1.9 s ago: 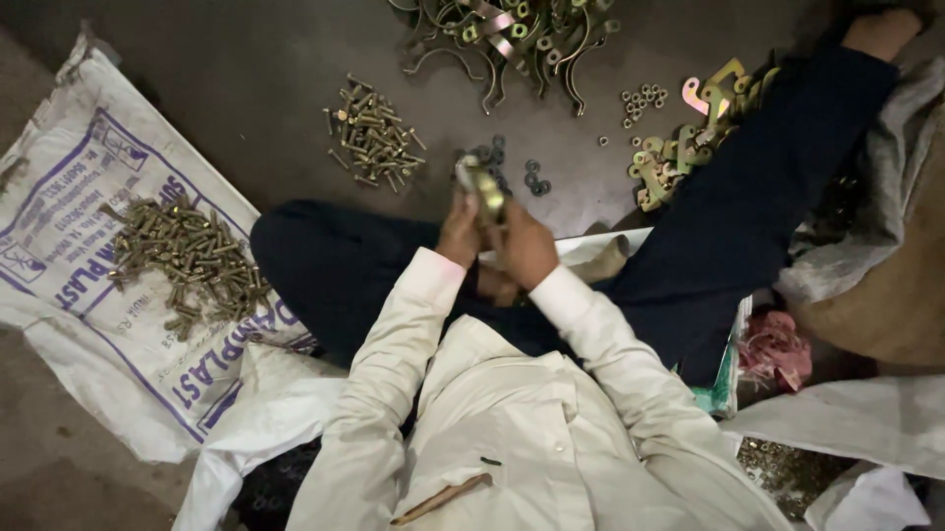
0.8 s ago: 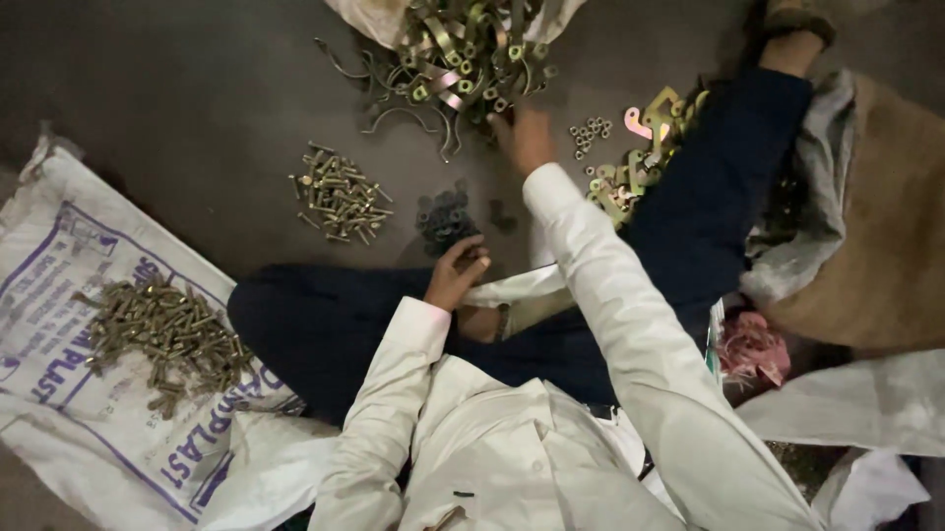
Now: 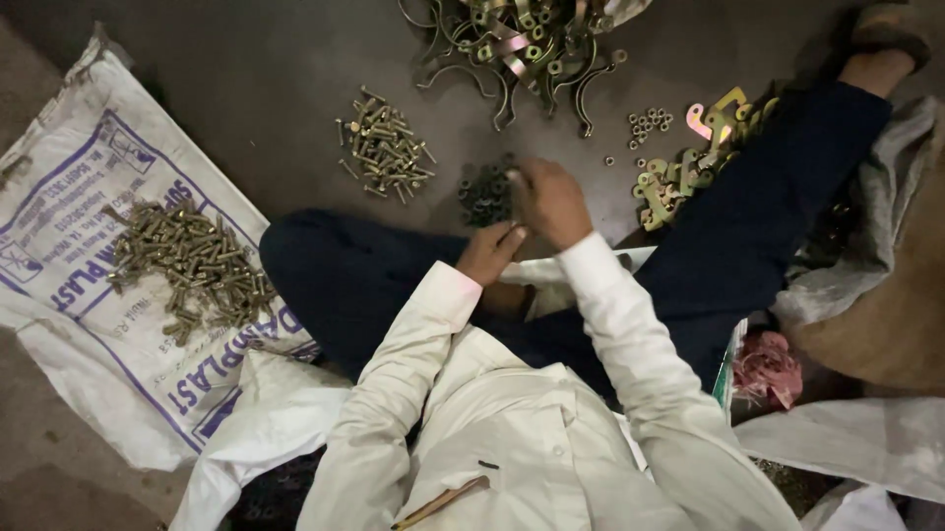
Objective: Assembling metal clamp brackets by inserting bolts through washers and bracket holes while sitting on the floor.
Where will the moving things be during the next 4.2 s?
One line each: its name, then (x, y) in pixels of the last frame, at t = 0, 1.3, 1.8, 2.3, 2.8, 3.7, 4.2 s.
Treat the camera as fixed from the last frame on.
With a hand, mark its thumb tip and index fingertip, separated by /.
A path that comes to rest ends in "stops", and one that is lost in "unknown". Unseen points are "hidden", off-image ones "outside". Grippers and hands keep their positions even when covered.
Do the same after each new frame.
curved metal clamp strap: (515, 207) hidden (506, 241) (512, 239) (480, 205) stops
brass bolt: hidden (420, 185) (531, 172) (524, 217) (460, 188) (454, 193) (490, 193)
left hand: (522, 234)/(527, 235) (519, 228)/(519, 233) (510, 230)/(511, 241) (514, 230)/(519, 245) (484, 208)/(486, 198) (480, 208)/(481, 198) (476, 223)/(474, 184)
right hand: (513, 178)/(517, 168) (427, 210)/(423, 198) (522, 183)/(520, 167) (528, 219)/(527, 201) (525, 232)/(529, 219) (502, 257)/(506, 239) (536, 209)/(548, 190)

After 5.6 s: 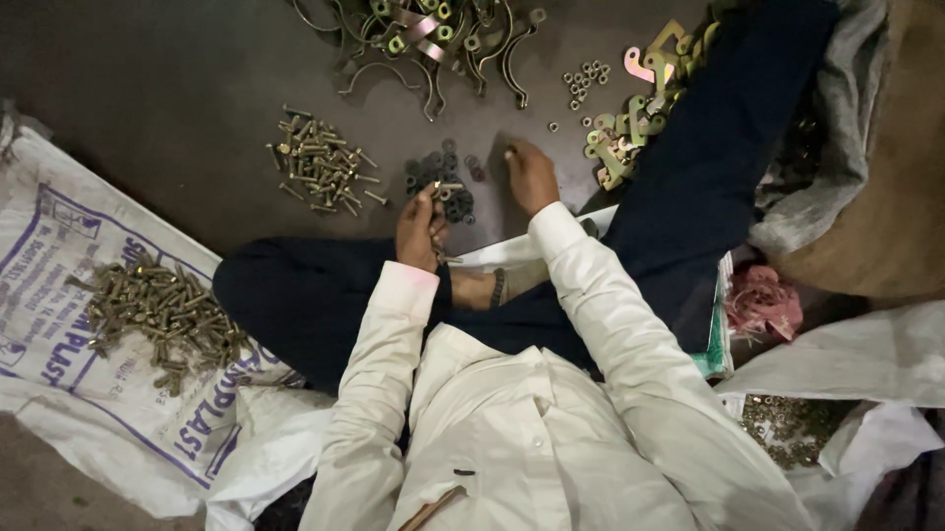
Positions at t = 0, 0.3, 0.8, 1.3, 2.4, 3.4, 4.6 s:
curved metal clamp strap: (439, 215) (437, 217) (436, 214) (443, 219) (425, 206) (435, 213) (433, 195)
brass bolt: (447, 187) (448, 187) (446, 187) (461, 194) (429, 178) (444, 186) hidden
black rubber washer: (477, 174) (476, 172) (476, 173) (456, 194) hidden hidden hidden
flat brass hook bracket: hidden hidden hidden hidden (620, 140) (587, 139) (467, 277)
left hand: (421, 197)/(436, 189) (421, 197)/(435, 188) (417, 195)/(435, 186) (433, 197)/(452, 196) (397, 189)/(418, 183) (415, 192)/(438, 180) (406, 189)/(429, 183)
right hand: (508, 152)/(509, 138) (477, 177)/(480, 153) (474, 174)/(477, 155) (457, 202)/(459, 176) (572, 146)/(578, 143) (614, 143)/(611, 168) (467, 266)/(463, 278)

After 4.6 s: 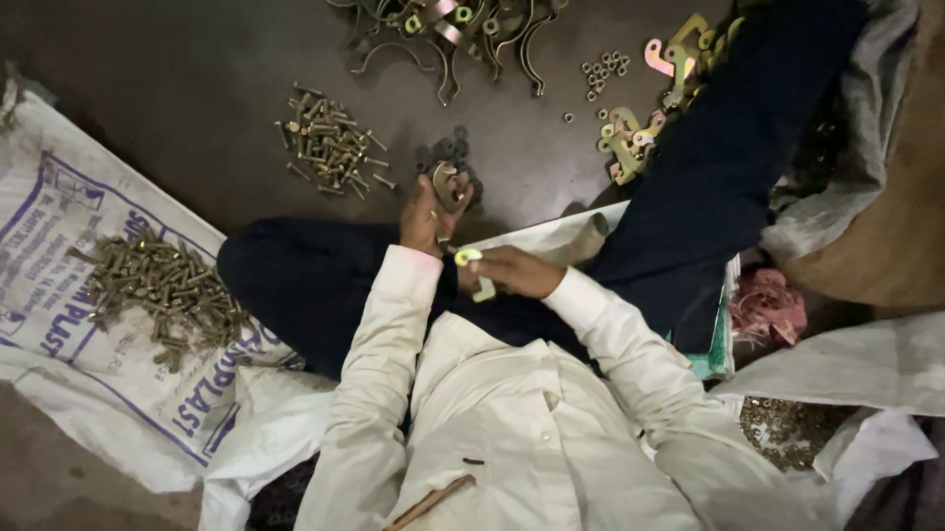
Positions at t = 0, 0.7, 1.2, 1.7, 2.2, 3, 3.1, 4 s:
curved metal clamp strap: (444, 189) (464, 224) (467, 217) (467, 221) (451, 211) (433, 203) (435, 204) (416, 209)
brass bolt: hidden hidden (481, 192) (469, 184) (458, 177) (429, 166) (428, 169) (405, 176)
flat brass hook bracket: (475, 274) (458, 227) (456, 224) (456, 228) (442, 214) (425, 207) (425, 207) (410, 215)
left hand: (417, 182)/(441, 176) (454, 194)/(478, 194) (449, 191)/(470, 193) (451, 193)/(469, 197) (427, 185)/(446, 188) (405, 185)/(423, 185) (403, 185)/(427, 187) (405, 210)/(408, 196)
right hand: (475, 263)/(471, 275) (513, 199)/(509, 202) (502, 207)/(498, 191) (489, 204)/(486, 183) (489, 237)/(487, 225) (456, 244)/(444, 225) (449, 246)/(440, 234) (436, 268)/(424, 252)

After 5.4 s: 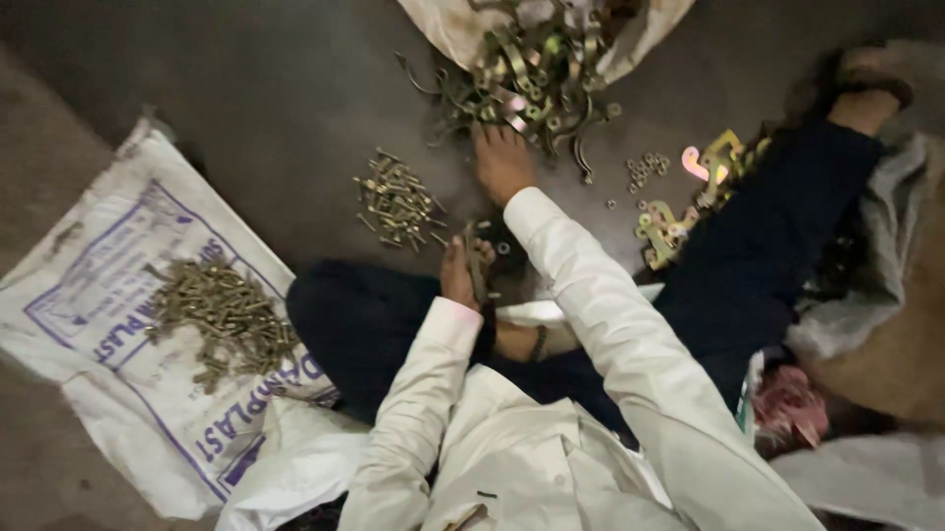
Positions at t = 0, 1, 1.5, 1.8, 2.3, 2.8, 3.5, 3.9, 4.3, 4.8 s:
curved metal clamp strap: (481, 258) (498, 256) (496, 256) (497, 262) (494, 262) (504, 265) (509, 259) (510, 256) (503, 247) (507, 255)
flat brass hook bracket: (474, 261) (488, 261) (486, 259) (488, 262) (498, 260) (509, 265) (512, 267) (514, 266) (508, 250) (512, 258)
curved metal clamp strap: (472, 127) (550, 257) (540, 255) (531, 251) (518, 254) (541, 261) (507, 240) (507, 239) (515, 248) (523, 257)
small hex nut: (611, 204) (611, 204) (611, 204) (611, 204) (611, 204) (611, 204) (611, 204) (593, 203) (605, 240) (531, 243)
left hand: (455, 238)/(474, 238) (478, 237)/(494, 232) (475, 234)/(492, 232) (479, 235)/(495, 229) (473, 229)/(502, 225) (487, 235)/(513, 238) (505, 248)/(519, 232) (511, 254)/(514, 227) (525, 268)/(500, 221) (538, 274)/(507, 224)
right hand: (479, 157)/(477, 125) (564, 275)/(557, 253) (553, 274)/(547, 258) (546, 266)/(538, 250) (526, 265)/(527, 248) (532, 291)/(540, 233) (623, 201)/(631, 185) (590, 205)/(598, 195) (616, 230)/(610, 226) (534, 251)/(534, 240)

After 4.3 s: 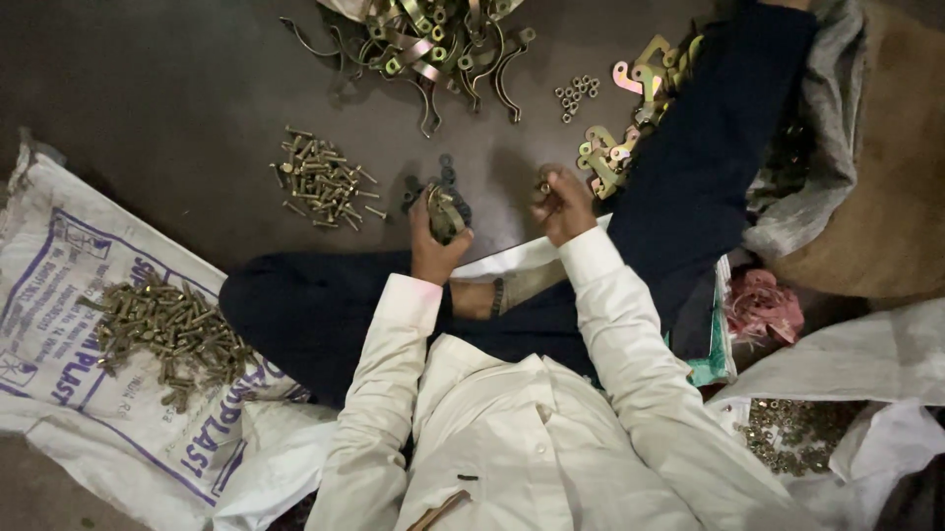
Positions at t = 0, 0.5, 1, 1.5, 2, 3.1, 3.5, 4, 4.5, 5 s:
curved metal clamp strap: (440, 217) (446, 225) (448, 221) (447, 221) (446, 225) (446, 218) (409, 205) stops
flat brass hook bracket: (446, 218) (451, 226) (452, 222) (452, 223) (450, 226) (451, 220) (425, 218) (424, 206) stops
curved metal clamp strap: (452, 215) (462, 223) (462, 219) (459, 220) (456, 225) (458, 217) (415, 203) stops
small hex nut: (543, 187) (466, 207) (466, 203) (461, 205) (455, 203) (457, 195) hidden hidden hidden hidden
left hand: (468, 234)/(431, 189) (482, 237)/(437, 192) (482, 240)/(444, 191) (478, 238)/(442, 192) (486, 241)/(442, 194) (480, 235)/(437, 189) (441, 216)/(409, 185) stops
right hand: (553, 175)/(547, 171) (470, 215)/(469, 203) (480, 194)/(487, 177) (460, 232)/(480, 194) (457, 207)/(464, 200) (458, 195)/(462, 188) (477, 239)/(466, 228) (463, 254)/(443, 242) (458, 259)/(445, 248) (442, 272)/(459, 273)

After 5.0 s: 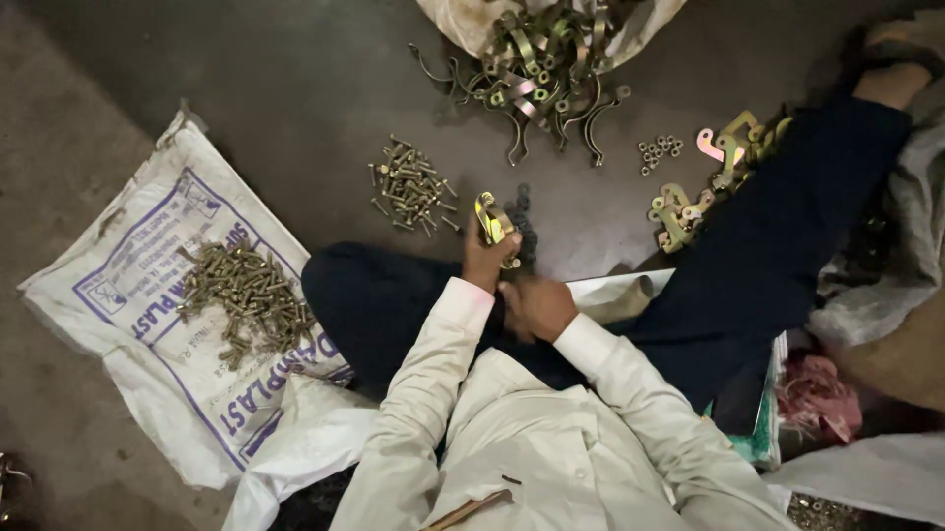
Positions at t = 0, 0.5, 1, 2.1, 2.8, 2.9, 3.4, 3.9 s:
curved metal clamp strap: hidden hidden hidden hidden hidden hidden (578, 147) (532, 229)
left hand: (518, 238)/(496, 204) (520, 236)/(500, 212) (519, 236)/(495, 206) (562, 279)/(565, 257) (556, 271)/(550, 245) (556, 271)/(546, 243) (554, 266)/(549, 242) (551, 252)/(551, 246)
right hand: (503, 289)/(517, 294) (513, 281)/(528, 268) (521, 274)/(520, 260) (568, 237)/(578, 231) (559, 138)/(563, 121) (555, 117)/(551, 96) (582, 155)/(584, 132) (526, 226)/(533, 221)

